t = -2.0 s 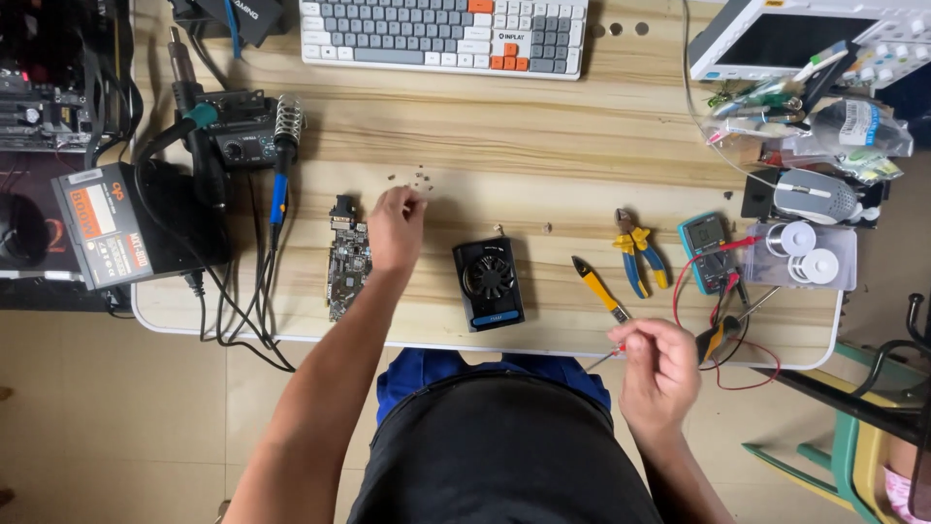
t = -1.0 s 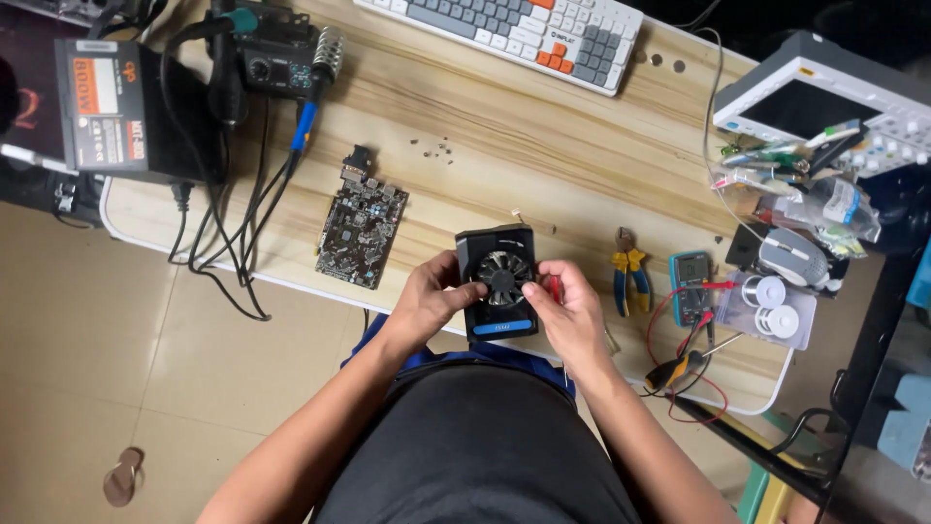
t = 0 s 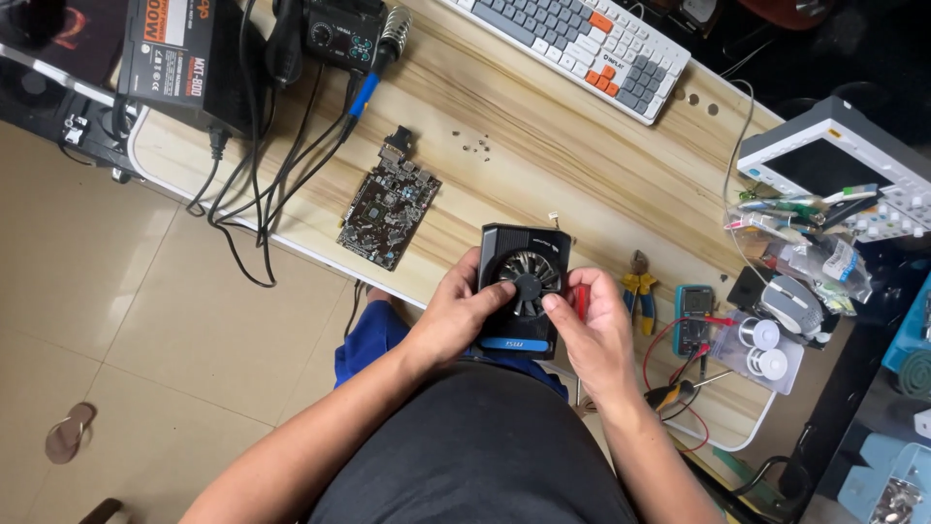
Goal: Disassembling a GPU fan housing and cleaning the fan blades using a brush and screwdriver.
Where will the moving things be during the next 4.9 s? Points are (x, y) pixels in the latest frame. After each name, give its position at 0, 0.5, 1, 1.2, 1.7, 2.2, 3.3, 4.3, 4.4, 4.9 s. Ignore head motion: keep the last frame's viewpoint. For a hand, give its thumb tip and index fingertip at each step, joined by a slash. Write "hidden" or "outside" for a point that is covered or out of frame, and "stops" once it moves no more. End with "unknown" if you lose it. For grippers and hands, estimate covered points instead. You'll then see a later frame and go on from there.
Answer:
black MSI GPU fan housing: (522, 290) (536, 301) (535, 305) (529, 301) (539, 304) (542, 306) (538, 308) (520, 315) stops
red-handled screwdriver: (580, 314) (596, 330) (597, 333) (600, 337) (708, 354) (645, 340) (631, 325) (606, 320) (600, 322) (593, 301)
left hand: (518, 281)/(516, 262) (533, 286)/(533, 277) (536, 285)/(533, 283) (535, 288)/(532, 275) (526, 290)/(531, 272) (527, 295)/(531, 278) (524, 298)/(527, 281) (507, 303)/(510, 290) (503, 300)/(506, 289) (504, 295)/(510, 282)
right hand: (549, 296)/(565, 283) (566, 312)/(584, 298) (564, 316)/(582, 299) (602, 310)/(593, 286) (720, 366)/(781, 375) (653, 355)/(687, 356) (623, 329)/(651, 312) (601, 335)/(627, 321) (602, 332)/(639, 346) (601, 322)/(592, 316)

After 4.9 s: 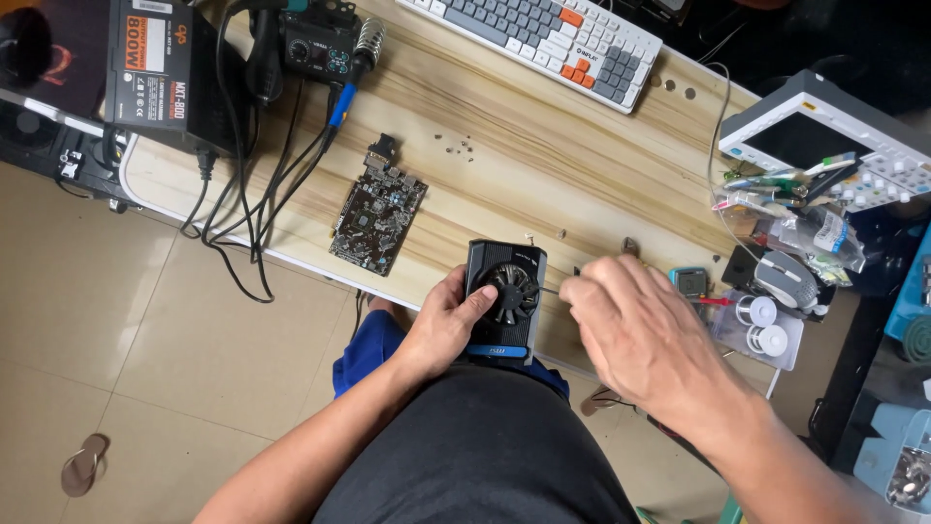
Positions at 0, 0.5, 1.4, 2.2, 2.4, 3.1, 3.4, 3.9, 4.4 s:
black MSI GPU fan housing: (503, 300) (501, 282) (514, 284) (513, 292) (513, 291) (513, 283) (513, 284) (504, 276) (490, 263)
red-handled screwdriver: (575, 281) (561, 251) (579, 259) (578, 270) (578, 267) (580, 251) (585, 247) (603, 241) (642, 242)
left hand: (493, 287)/(499, 275) (501, 266)/(502, 266) (512, 271)/(514, 263) (511, 279)/(513, 273) (510, 278)/(513, 273) (512, 272)/(513, 269) (512, 271)/(513, 268) (507, 266)/(505, 261) (489, 256)/(479, 248)
right hand: (585, 303)/(575, 298) (581, 261)/(582, 250) (596, 277)/(593, 260) (583, 285)/(588, 270) (581, 287)/(589, 269) (589, 274)/(596, 257) (594, 269)/(602, 256) (614, 265)/(625, 251) (637, 266)/(650, 253)

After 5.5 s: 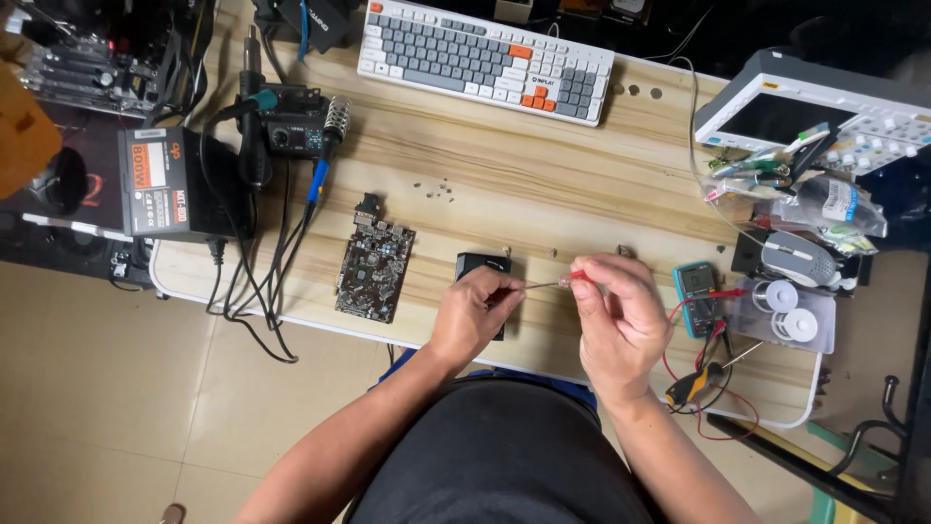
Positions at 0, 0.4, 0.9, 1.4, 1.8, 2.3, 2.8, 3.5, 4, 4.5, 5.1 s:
black MSI GPU fan housing: (483, 277) (483, 277) (483, 277) (483, 277) (483, 277) (487, 300) stops
red-handled screwdriver: (569, 279) (594, 304) (607, 331) (576, 313) (568, 315) (553, 288) (553, 288) hidden hidden hidden hidden
left hand: (521, 294)/(519, 286) (450, 229)/(451, 227) (442, 208)/(435, 203) (519, 302)/(458, 246) (505, 317)/(459, 250) (499, 306)/(455, 270) (477, 285)/(464, 288) (484, 276)/(475, 285) (494, 295)/(478, 293) (490, 290)/(483, 290) (482, 293)/(480, 298)
right hand: (577, 279)/(584, 264) (606, 308)/(616, 291) (606, 348)/(614, 341) (558, 336)/(567, 328) (547, 333)/(559, 322) (509, 331)/(518, 309) (511, 319)/(520, 292) (532, 304)/(532, 276) (541, 307)/(540, 276) (540, 307)/(538, 275) (578, 294)/(567, 283)

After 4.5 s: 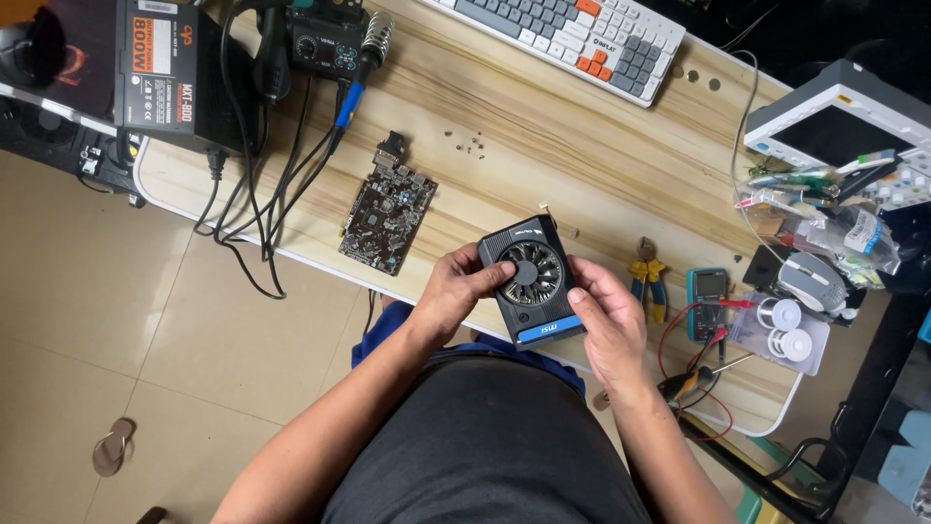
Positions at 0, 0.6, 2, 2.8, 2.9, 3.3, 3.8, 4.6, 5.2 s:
black MSI GPU fan housing: (531, 279) (527, 280) (512, 268) (514, 271) (515, 270) (513, 269) (510, 269) (517, 262) (518, 264)
left hand: (524, 263)/(513, 261) (511, 264)/(505, 268) (500, 257)/(495, 257) (501, 264)/(496, 258) stops
right hand: (570, 289)/(572, 256) (607, 282)/(592, 268) (594, 321)/(599, 309) (573, 316)/(583, 308) (564, 319)/(577, 314) (568, 318)/(579, 314) (581, 309)/(597, 304) (599, 310)/(613, 304) (592, 312)/(604, 304)

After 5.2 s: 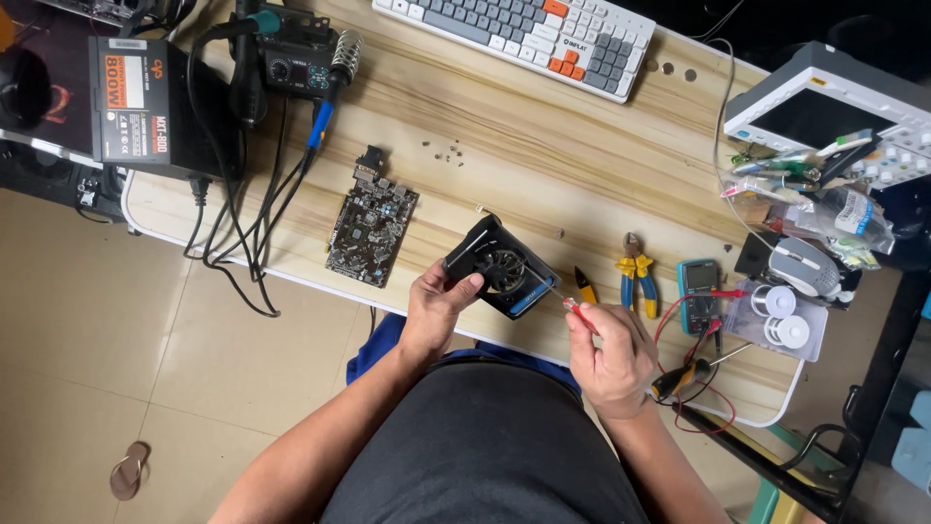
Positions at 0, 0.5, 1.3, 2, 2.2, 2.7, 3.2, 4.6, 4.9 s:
red-handled screwdriver: (570, 306) (566, 309) (559, 309) (549, 299) (553, 294) (541, 294) (533, 281) (532, 278) (525, 275)
right hand: (569, 312)/(581, 304) (567, 317)/(575, 310) (557, 320)/(566, 312) (559, 315)/(549, 305) (552, 296)/(565, 297) (540, 295)/(549, 289) (532, 294)/(536, 290) (535, 276)/(548, 276) (528, 273)/(543, 274)

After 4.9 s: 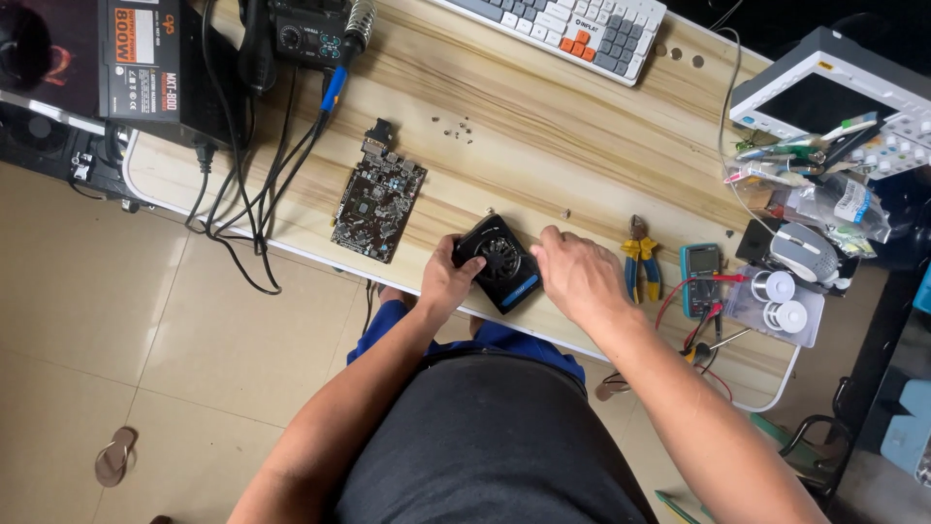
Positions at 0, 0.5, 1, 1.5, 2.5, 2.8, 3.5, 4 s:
right hand: (536, 251)/(550, 253) (533, 266)/(537, 260) (547, 252)/(557, 246) (532, 264)/(535, 248) (529, 260)/(545, 249) (528, 263)/(542, 244) (533, 261)/(527, 246) (544, 259)/(550, 254)

